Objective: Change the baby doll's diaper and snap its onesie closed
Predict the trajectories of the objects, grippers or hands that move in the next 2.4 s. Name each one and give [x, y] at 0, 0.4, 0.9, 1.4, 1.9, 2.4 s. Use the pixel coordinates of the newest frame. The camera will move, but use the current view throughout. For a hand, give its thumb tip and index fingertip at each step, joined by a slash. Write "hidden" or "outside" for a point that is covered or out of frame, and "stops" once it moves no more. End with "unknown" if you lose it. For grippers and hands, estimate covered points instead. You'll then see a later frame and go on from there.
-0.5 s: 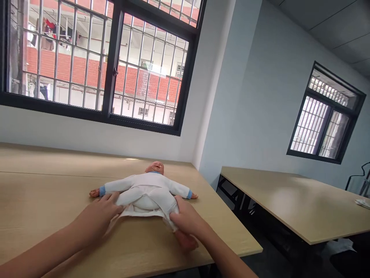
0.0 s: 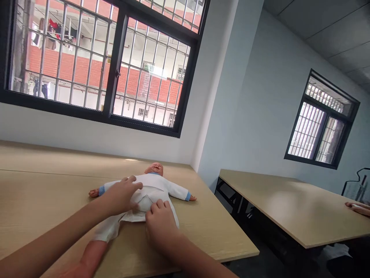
white printed diaper: [138, 215] [146, 221] [149, 222] [150, 197] [145, 193] [147, 193]
left hand: [133, 204]/[139, 194] [143, 202]/[148, 189] [137, 208]/[152, 199] [143, 207]/[146, 201] [142, 192]/[145, 187] [140, 191]/[147, 186]
right hand: [145, 230]/[146, 221] [148, 245]/[144, 246] [169, 244]/[165, 242] [160, 185]/[164, 188] [160, 189]/[163, 190] unknown

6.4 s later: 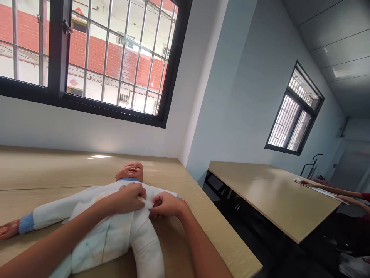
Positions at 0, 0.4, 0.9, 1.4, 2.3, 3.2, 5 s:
white printed diaper: [105, 230] [106, 232] [105, 235] [104, 234] [99, 232] [99, 233] [96, 234]
left hand: [141, 201]/[144, 200] [148, 194]/[146, 197] [148, 204]/[144, 214] [140, 212]/[148, 218] [135, 200]/[139, 206] [132, 201]/[137, 207] [132, 200]/[137, 206]
right hand: [152, 214]/[153, 212] [150, 213]/[148, 211] [151, 213]/[150, 208] [157, 215]/[150, 215] [137, 218]/[138, 215] unknown

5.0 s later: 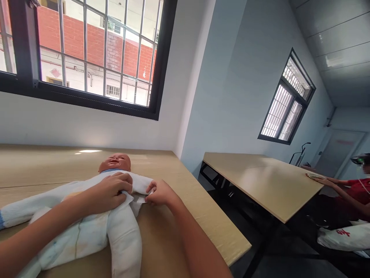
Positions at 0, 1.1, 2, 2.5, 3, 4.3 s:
white printed diaper: [81, 229] [82, 230] [92, 227] [88, 227] [96, 220] [94, 226]
left hand: [120, 193]/[127, 199] [129, 193]/[131, 200] [129, 210]/[137, 182] [108, 188]/[115, 176] [49, 193]/[54, 194] unknown

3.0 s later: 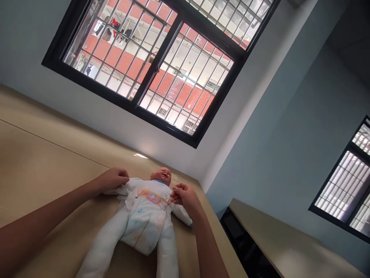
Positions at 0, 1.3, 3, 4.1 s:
white printed diaper: [146, 219] [142, 224] [151, 236] [154, 230]
right hand: [171, 188]/[174, 190] [128, 196]/[129, 196] [132, 211]/[138, 220] [145, 209]/[142, 209]

